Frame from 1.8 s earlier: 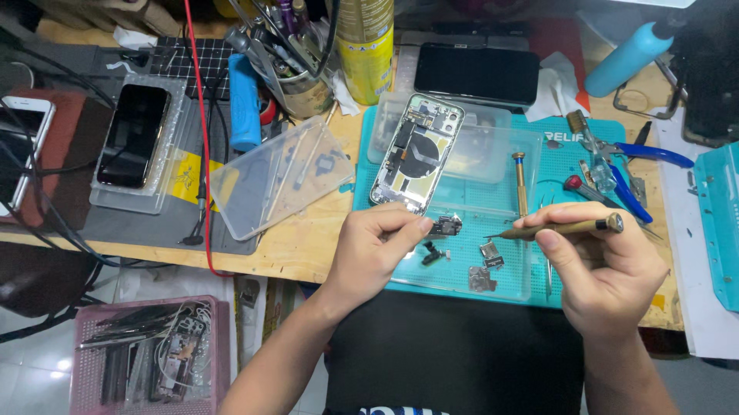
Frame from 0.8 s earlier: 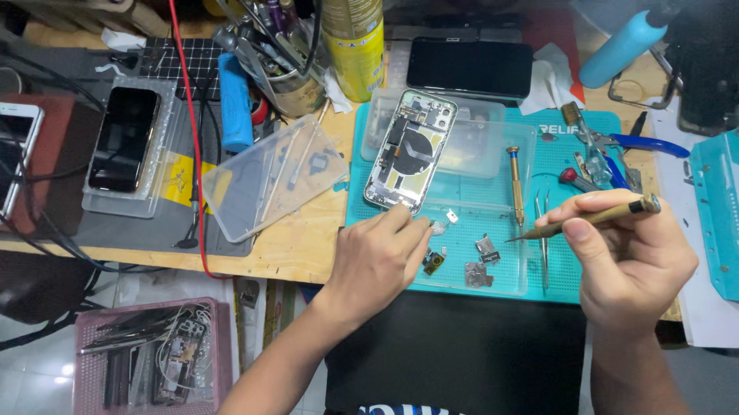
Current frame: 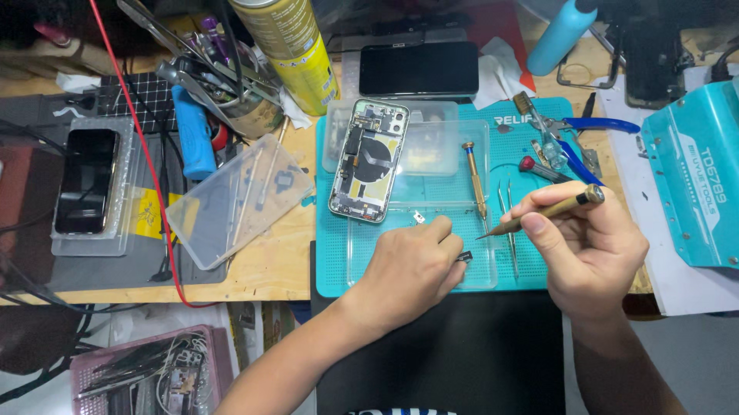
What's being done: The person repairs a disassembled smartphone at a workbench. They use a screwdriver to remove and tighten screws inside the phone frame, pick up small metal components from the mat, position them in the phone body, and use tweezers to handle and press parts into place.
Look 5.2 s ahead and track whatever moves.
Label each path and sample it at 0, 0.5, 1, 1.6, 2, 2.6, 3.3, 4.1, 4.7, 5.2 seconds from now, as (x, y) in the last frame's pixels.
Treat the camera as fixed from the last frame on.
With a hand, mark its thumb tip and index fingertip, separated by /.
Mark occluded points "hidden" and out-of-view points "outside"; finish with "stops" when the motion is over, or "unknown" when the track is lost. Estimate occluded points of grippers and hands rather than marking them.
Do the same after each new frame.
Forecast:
bronze-handled precision screwdriver: (543, 213) (599, 236) (578, 246) (563, 257) (576, 272) (568, 257) (565, 256) (583, 235) (583, 242) (582, 243)
small black rectangular component: (464, 256) (456, 254) (455, 272) (450, 259) (448, 252) (455, 251) (448, 253) (445, 242) hidden hidden
left hand: (462, 267)/(448, 258) (455, 267)/(442, 254) (450, 279)/(437, 262) (435, 258)/(440, 241) (439, 263)/(450, 237) (444, 262)/(452, 228) (446, 262)/(452, 230) (442, 247)/(449, 237) (470, 261)/(467, 246) (468, 257)/(466, 247)
right hand: (531, 213)/(540, 203) (591, 237)/(599, 224) (570, 250)/(584, 234) (545, 258)/(568, 242) (558, 273)/(577, 249) (548, 260)/(571, 241) (545, 257)/(569, 239) (572, 232)/(589, 226) (576, 241)/(593, 224) (571, 244)/(590, 226)

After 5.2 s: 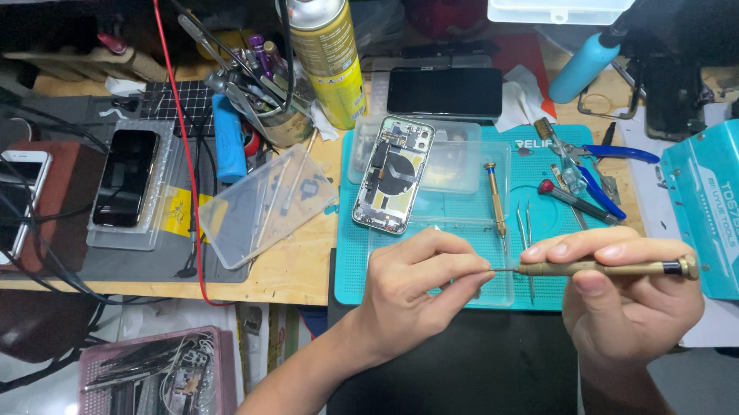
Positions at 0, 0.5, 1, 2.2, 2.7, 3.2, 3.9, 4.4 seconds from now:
bronze-handled precision screwdriver: (598, 269) (577, 239) (558, 219) (538, 178) (528, 223) (530, 236) (526, 252) (517, 254)
open smartphone frame: (394, 175) (397, 172) (393, 159) (442, 205) (440, 264) (444, 289) (434, 303) (438, 295)
left hand: (485, 275)/(484, 265) (422, 228)/(374, 161) (405, 198)/(357, 140) (398, 187)/(405, 121) (379, 177)/(454, 165) (378, 203)/(450, 170) (388, 199)/(469, 193) (379, 205)/(448, 181)
right hand: (588, 269)/(607, 253) (568, 240)/(585, 224) (553, 222)/(572, 216) (562, 183)/(560, 159) (525, 219)/(533, 199) (522, 236)/(534, 215) (521, 248)/(543, 238) (514, 254)/(533, 240)

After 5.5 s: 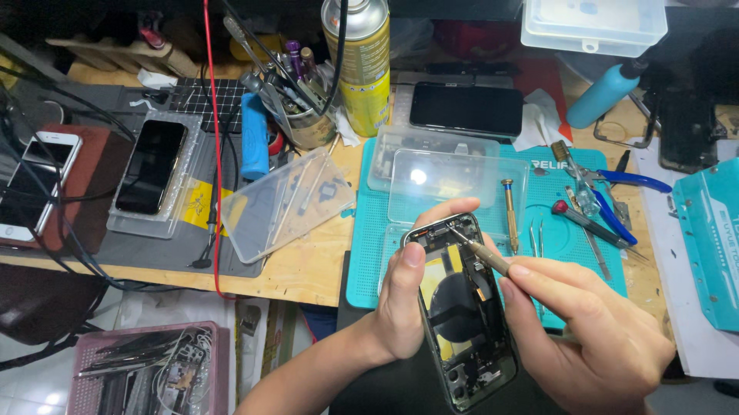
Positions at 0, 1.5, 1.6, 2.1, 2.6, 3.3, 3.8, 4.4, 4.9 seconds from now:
bronze-handled precision screwdriver: (508, 269) (492, 262) (491, 263) (478, 260) (477, 259) (479, 258) (477, 256) (472, 254) (468, 252)
open smartphone frame: (460, 309) (476, 280) (476, 282) (472, 283) (473, 284) (475, 282) (474, 281) (470, 281) (468, 277)
left hand: (413, 240)/(471, 201) (455, 249)/(458, 190) (454, 248)/(459, 190) (453, 250)/(463, 199) (454, 250)/(464, 200) (456, 248)/(464, 201) (455, 246)/(464, 200) (449, 250)/(458, 199) (448, 243)/(456, 195)
right hand: (505, 278)/(522, 263) (488, 265)/(510, 262) (485, 267)/(506, 264) (474, 265)/(490, 254) (477, 263)/(492, 255) (476, 263)/(492, 255) (474, 260)/(490, 251) (470, 257)/(484, 249) (465, 258)/(482, 246)

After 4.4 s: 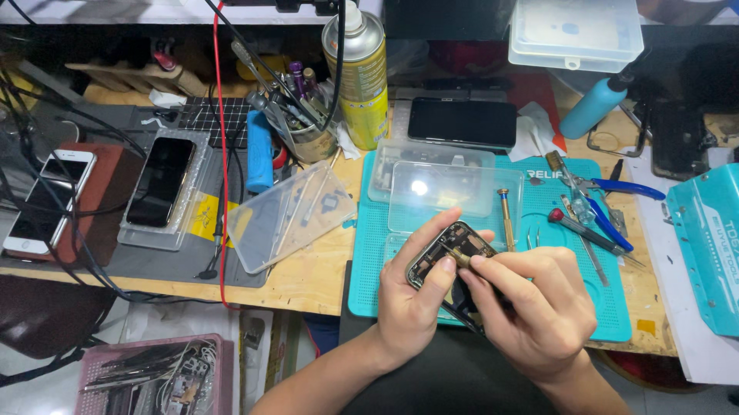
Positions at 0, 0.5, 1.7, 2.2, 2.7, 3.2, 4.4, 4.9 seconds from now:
left hand: (448, 259)/(456, 210) (447, 252)/(453, 206) (444, 251)/(454, 209) (444, 254)/(452, 213) (446, 251)/(455, 210) stops

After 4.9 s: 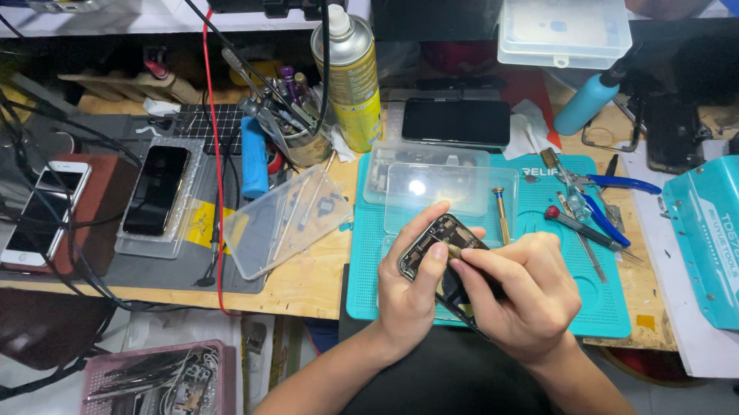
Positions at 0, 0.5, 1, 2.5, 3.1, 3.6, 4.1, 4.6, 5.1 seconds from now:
bronze-handled precision screwdriver: (463, 256) (464, 256) (465, 248) (539, 252) (532, 256) (523, 257) (510, 255) (508, 249) (496, 227)
open smartphone frame: (461, 281) (461, 282) (456, 271) (460, 303) (459, 304) (457, 301) (452, 296) (453, 310) (445, 297)
left hand: (441, 246)/(444, 205) (440, 246)/(445, 205) (429, 229)/(441, 195) (474, 269)/(473, 259) (475, 269)/(471, 261) (474, 271)/(469, 266) (470, 273)/(465, 265) (464, 269)/(463, 264) (455, 237)/(453, 243)
right hand: (458, 257)/(471, 252) (458, 257)/(470, 250) (453, 248)/(467, 232) (491, 269)/(489, 243) (489, 266)/(485, 251) (487, 270)/(482, 260) (486, 272)/(483, 262) (478, 262)/(475, 253) (468, 236)/(466, 230)

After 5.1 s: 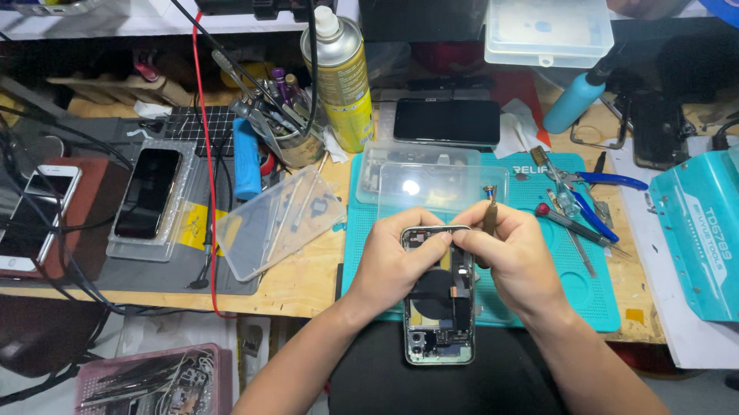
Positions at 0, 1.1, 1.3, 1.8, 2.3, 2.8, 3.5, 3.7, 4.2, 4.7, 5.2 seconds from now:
bronze-handled precision screwdriver: (488, 225) (495, 191) (481, 199) (460, 259) (462, 241) (499, 263) (496, 268) (503, 269) (495, 268) (475, 275) (482, 262)
open smartphone frame: (439, 295) (403, 184) (382, 195) (348, 196) (328, 206) (347, 204) (354, 208) stops
flat black and silver phone module: hidden (421, 271) (421, 271) (421, 271) (429, 256) (402, 260) stops
small black rectangular component: hidden (452, 282) (452, 282) (452, 282) (452, 282) (452, 282) (452, 282) (452, 282) (452, 282) (449, 280) (453, 265)
left hand: (447, 236)/(446, 241) (434, 230)/(408, 145) (437, 224)/(392, 135) (386, 219)/(367, 152) (368, 224)/(344, 158) (388, 225)/(365, 154) (391, 231)/(370, 159) (390, 234)/(371, 162) (403, 231)/(364, 159) (401, 231)/(365, 160) (403, 240)/(357, 158)
right hand: (461, 235)/(458, 229) (477, 185)/(470, 190) (456, 198)/(451, 202) (437, 278)/(430, 252) (440, 268)/(435, 244) (476, 281)/(473, 259) (478, 286)/(477, 266) (483, 289)/(477, 260) (477, 282)/(477, 264) (463, 290)/(453, 271) (467, 279)/(460, 259)

